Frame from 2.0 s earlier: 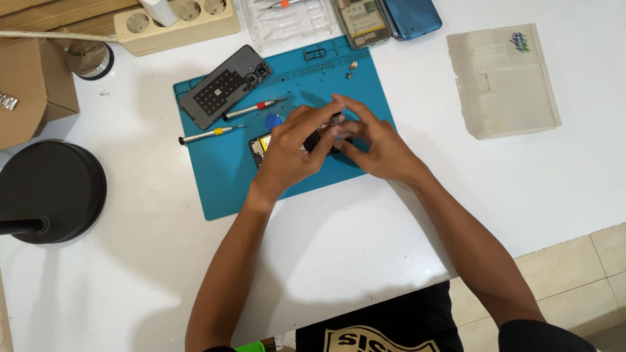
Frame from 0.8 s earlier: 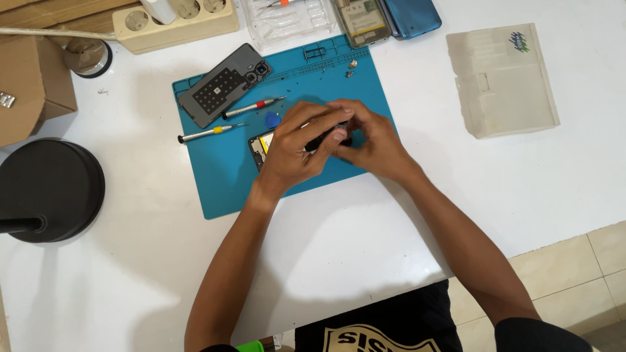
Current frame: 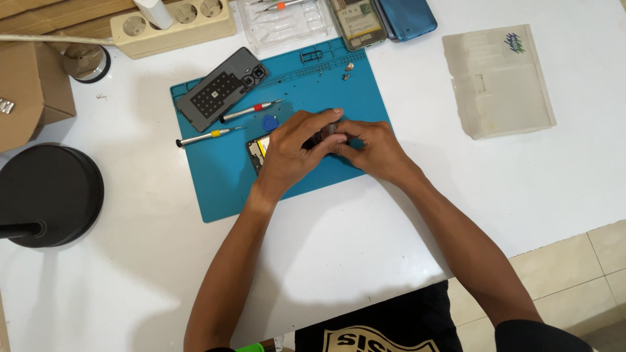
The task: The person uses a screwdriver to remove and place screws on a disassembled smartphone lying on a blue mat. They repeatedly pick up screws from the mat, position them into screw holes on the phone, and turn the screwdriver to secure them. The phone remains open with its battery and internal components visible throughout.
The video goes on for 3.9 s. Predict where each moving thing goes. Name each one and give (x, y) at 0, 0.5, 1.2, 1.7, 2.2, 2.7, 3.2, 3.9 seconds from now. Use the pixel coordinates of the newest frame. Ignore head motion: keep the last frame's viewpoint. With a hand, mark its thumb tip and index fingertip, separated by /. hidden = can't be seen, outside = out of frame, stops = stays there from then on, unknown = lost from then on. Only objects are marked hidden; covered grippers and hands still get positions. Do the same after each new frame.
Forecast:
silver screwdriver with black cap: (332, 127) (333, 128) (331, 127) (320, 116) (277, 96) (289, 103) stops
left hand: (344, 141)/(339, 112) (341, 142)/(340, 113) (339, 146)/(338, 108) (331, 132)/(319, 91) (295, 105)/(252, 72) (303, 110)/(261, 79) stops
right hand: (330, 151)/(331, 140) (334, 82)/(331, 74) (327, 74)/(330, 73) (336, 92)/(338, 81) (336, 118)/(335, 103) (334, 124)/(335, 105) (336, 125)/(336, 102) (335, 122)/(338, 101)

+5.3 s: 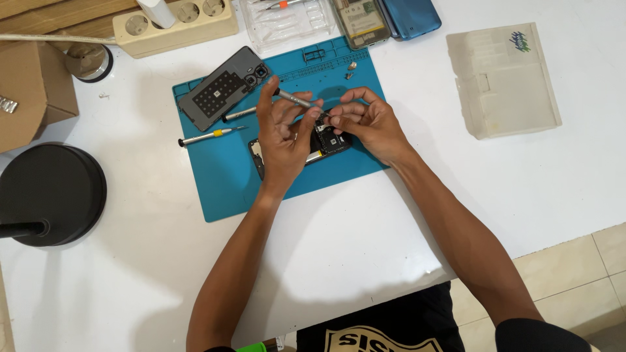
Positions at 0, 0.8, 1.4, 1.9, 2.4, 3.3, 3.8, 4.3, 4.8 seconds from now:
silver screwdriver with black cap: (300, 102) (300, 101) (310, 101) (318, 94) (319, 93) (323, 94) (319, 94) (321, 94) (296, 85)
left hand: (315, 113)/(274, 77) (315, 111)/(273, 77) (325, 113)/(294, 74) (327, 106)/(316, 67) (327, 107)/(318, 66) (331, 107)/(326, 68) (332, 105)/(319, 66) (333, 107)/(322, 68) (313, 97)/(278, 56)

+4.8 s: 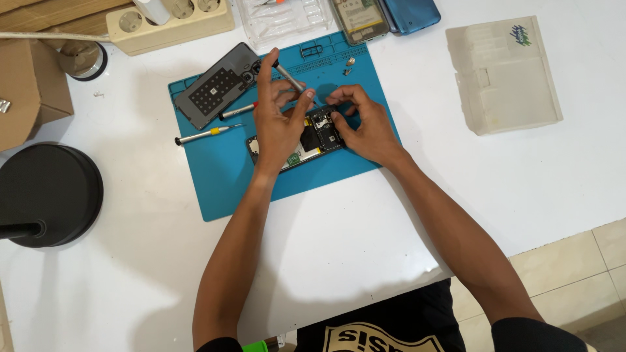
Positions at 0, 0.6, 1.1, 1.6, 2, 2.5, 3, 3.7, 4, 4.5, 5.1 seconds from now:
silver screwdriver with black cap: (293, 82) (303, 87) (290, 83) (291, 84) (291, 84) (294, 86) (298, 86) (298, 86) (299, 86) (318, 90) (346, 112)
left hand: (311, 93)/(275, 52) (320, 99)/(291, 59) (309, 95)/(266, 54) (309, 94)/(265, 55) (310, 95)/(265, 56) (312, 98)/(268, 57) (317, 99)/(271, 58) (317, 99)/(269, 57) (319, 100)/(273, 60) (333, 110)/(304, 61) (355, 131)/(349, 82)
right hand: (333, 116)/(334, 95) (329, 117)/(327, 107) (320, 119)/(325, 106) (330, 110)/(327, 103) (338, 114)/(334, 105) (338, 115)/(332, 106) (339, 114)/(338, 89) (337, 114)/(339, 91) (336, 116)/(338, 93) (342, 119)/(341, 94) (371, 145)/(360, 108)

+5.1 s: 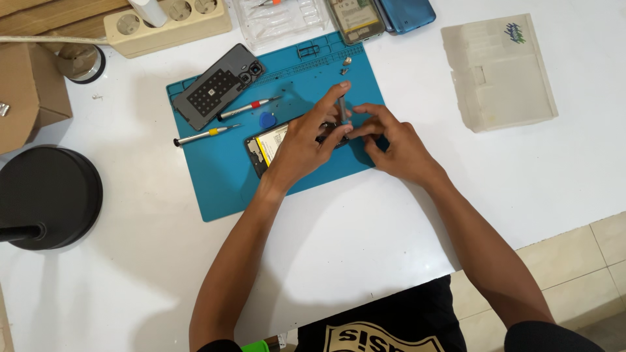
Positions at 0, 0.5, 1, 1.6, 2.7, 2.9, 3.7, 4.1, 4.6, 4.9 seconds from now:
silver screwdriver with black cap: (343, 111) (344, 115) (350, 121) (353, 116) (353, 125) (352, 118) (349, 114) (350, 117) (352, 123) (347, 121)
left hand: (352, 131)/(345, 82) (349, 134)/(352, 91) (346, 131)/(362, 104) (356, 131)/(360, 103) (361, 139)/(367, 109) (356, 132)/(362, 101) (353, 131)/(358, 95) (355, 134)/(361, 96) (355, 134)/(363, 104) (354, 133)/(358, 103)
right hand: (368, 144)/(357, 107) (366, 149)/(355, 109) (353, 139)/(355, 91) (346, 141)/(352, 89) (341, 156)/(348, 94) stops

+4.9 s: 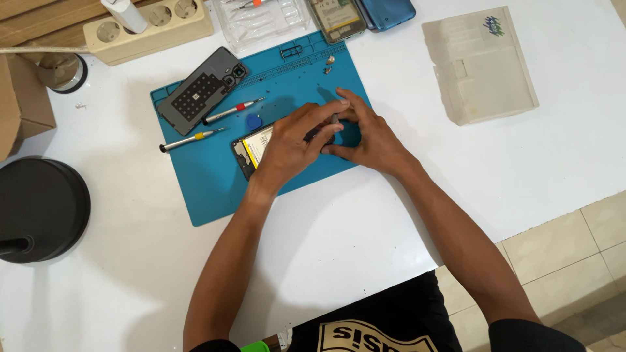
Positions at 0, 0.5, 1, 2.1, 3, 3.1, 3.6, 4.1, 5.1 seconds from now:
silver screwdriver with black cap: (335, 119) (334, 120) (337, 118) (335, 116) (302, 99) (302, 100) (314, 101) (321, 106) (328, 114)
left hand: (342, 131)/(344, 101) (339, 130)/(343, 102) (340, 128)/(346, 102) (339, 135)/(342, 100) (318, 110)/(280, 69) (318, 110)/(281, 70) (328, 118)/(300, 68) (330, 126)/(324, 80) (326, 120)/(336, 93)
right hand: (327, 154)/(338, 89) (327, 156)/(338, 90) (335, 153)/(337, 91) (333, 98)/(335, 90) (339, 132)/(339, 105) (338, 131)/(339, 103) (338, 134)/(340, 104) (345, 138)/(336, 105) (330, 135)/(328, 87)

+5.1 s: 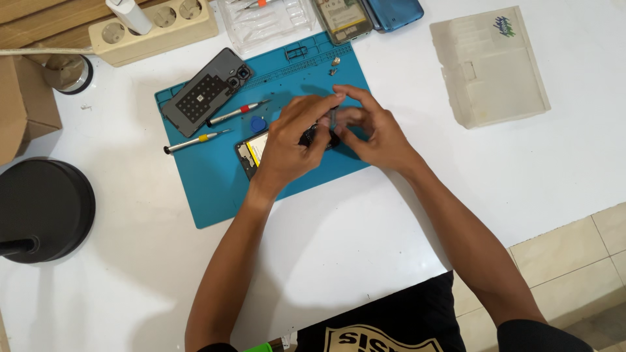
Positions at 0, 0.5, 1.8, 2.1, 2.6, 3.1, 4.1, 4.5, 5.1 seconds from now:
silver screwdriver with black cap: (333, 116) (337, 115) (338, 119) (336, 112) (257, 72) (222, 65) (291, 90) (297, 95) (309, 98)
left hand: (331, 122)/(341, 95) (341, 127)/(345, 102) (343, 131)/(346, 103) (339, 128)/(339, 94) (269, 81)/(229, 41) (236, 66)/(185, 33) (308, 99)/(272, 60) (313, 104)/(282, 66) (320, 110)/(303, 66)
right hand: (335, 136)/(333, 88) (335, 138)/(334, 89) (326, 167)/(332, 99) (327, 164)/(333, 98) (322, 91)/(321, 82) (313, 79)/(319, 75) (332, 127)/(332, 105) stops

